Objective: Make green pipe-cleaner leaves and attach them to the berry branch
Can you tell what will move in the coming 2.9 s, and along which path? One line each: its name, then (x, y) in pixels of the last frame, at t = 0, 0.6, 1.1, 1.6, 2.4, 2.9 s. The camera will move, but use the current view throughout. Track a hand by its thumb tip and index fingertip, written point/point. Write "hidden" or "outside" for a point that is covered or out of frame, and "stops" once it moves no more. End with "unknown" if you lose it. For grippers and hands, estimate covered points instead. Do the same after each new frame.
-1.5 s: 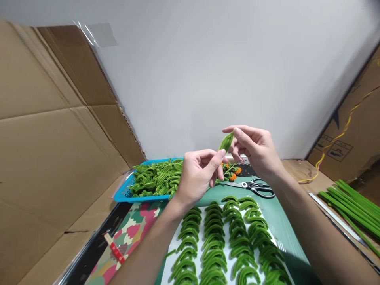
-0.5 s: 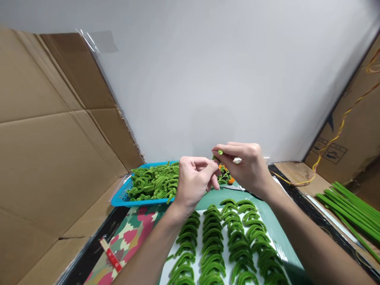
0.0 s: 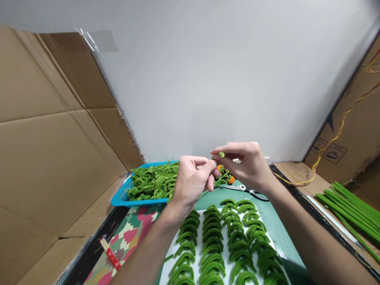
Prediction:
green pipe-cleaner leaf: (220, 157) (219, 154) (216, 158) (217, 166) (216, 185) (213, 190)
left hand: (220, 162)/(220, 177) (225, 158)/(222, 174) (217, 160)/(216, 175) (214, 168)/(209, 179) (210, 188)/(206, 193) (208, 196)/(206, 200)
right hand: (215, 156)/(209, 157) (220, 148)/(213, 152) (219, 153)/(211, 156) (222, 167)/(214, 167) (223, 191)/(218, 188) (219, 196)/(217, 196)

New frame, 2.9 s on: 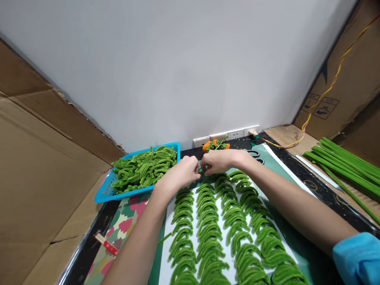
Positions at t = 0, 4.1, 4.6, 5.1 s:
green pipe-cleaner leaf: (201, 170) (207, 189) (207, 189) hidden
green pipe-cleaner piece: (164, 238) (164, 238) (165, 250) outside
left hand: (196, 177)/(195, 181) (159, 213)/(159, 213) (155, 260)/(154, 266) unknown
right hand: (208, 175)/(206, 175) (260, 116)/(256, 126) unknown

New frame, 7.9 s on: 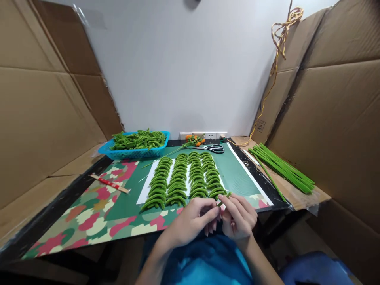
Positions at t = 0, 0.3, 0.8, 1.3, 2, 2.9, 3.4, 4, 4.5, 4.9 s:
green pipe-cleaner piece: (222, 202) (220, 202) (217, 211) (219, 211) (219, 211) (213, 214) (216, 210) (214, 206) stops
left hand: (224, 208)/(217, 224) (218, 208)/(215, 222) (219, 210)/(212, 219) (217, 206)/(213, 213) (220, 207)/(218, 209) (214, 206)/(209, 213) (216, 206)/(212, 209) stops
right hand: (228, 207)/(219, 198) (225, 205)/(216, 201) (220, 212)/(215, 210) (222, 212)/(219, 214) (221, 212)/(220, 221) (220, 215)/(218, 222) (221, 214)/(220, 216) (219, 211)/(212, 205) (219, 208)/(214, 202) (224, 209)/(220, 194)

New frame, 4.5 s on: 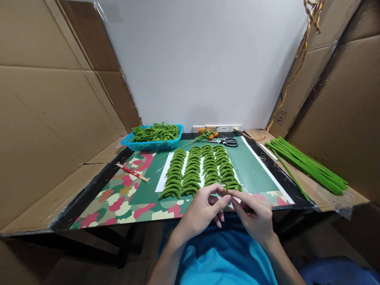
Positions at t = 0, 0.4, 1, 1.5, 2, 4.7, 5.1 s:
green pipe-cleaner piece: (229, 194) (231, 197) (235, 207) (233, 204) (233, 202) (231, 207) (230, 202)
left hand: (233, 197)/(228, 200) (231, 195)/(228, 199) (233, 200)/(230, 209) (232, 197)/(228, 207) (231, 196)/(229, 206) (230, 198)/(226, 208) (230, 198)/(226, 207)
right hand: (233, 199)/(228, 193) (239, 201)/(235, 186) (245, 178)/(245, 177) (264, 164)/(262, 157) (246, 199)/(240, 191) unknown

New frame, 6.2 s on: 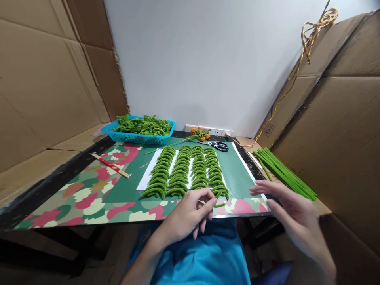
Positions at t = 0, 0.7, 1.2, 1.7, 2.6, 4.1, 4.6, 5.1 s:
green pipe-cleaner piece: (220, 206) (218, 202) (216, 197) (215, 193) (215, 195) (216, 200) (214, 196) (217, 195)
left hand: (220, 200)/(214, 209) (217, 199)/(215, 205) (216, 199)/(214, 209) (219, 202)/(217, 191) (215, 196)/(217, 193) (217, 200)/(216, 207) (218, 198)/(216, 196) (219, 197)/(214, 197)
right hand: (263, 202)/(255, 187) (220, 202)/(221, 202) (223, 196)/(222, 201) (221, 198)/(221, 185) (221, 198)/(217, 193) (221, 200)/(217, 199) (221, 199)/(217, 196) (221, 197)/(219, 197)

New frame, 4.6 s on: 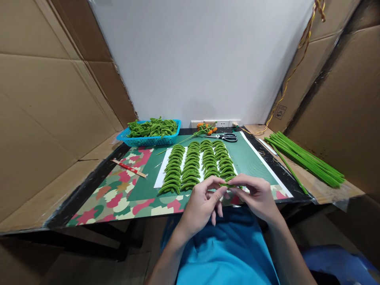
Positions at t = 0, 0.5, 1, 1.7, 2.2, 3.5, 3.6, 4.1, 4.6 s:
green pipe-cleaner piece: (225, 185) (228, 185) (228, 185) (225, 184) (225, 186) (231, 197) (227, 193) (216, 193) (219, 194)
left hand: (228, 187)/(227, 185) (230, 186)/(226, 187) (228, 185)/(225, 188) (227, 181)/(222, 183) (226, 185)/(221, 189) (226, 206)/(232, 206) (221, 201)/(226, 200) (220, 193)/(217, 199) (212, 195)/(220, 198)
right hand: (232, 188)/(228, 185) (232, 186)/(230, 186) (231, 184)/(230, 188) (230, 189)/(224, 186) (232, 189)/(224, 183) (231, 194)/(231, 201) (230, 192)/(230, 198) (228, 197)/(219, 198) (219, 190)/(219, 197)

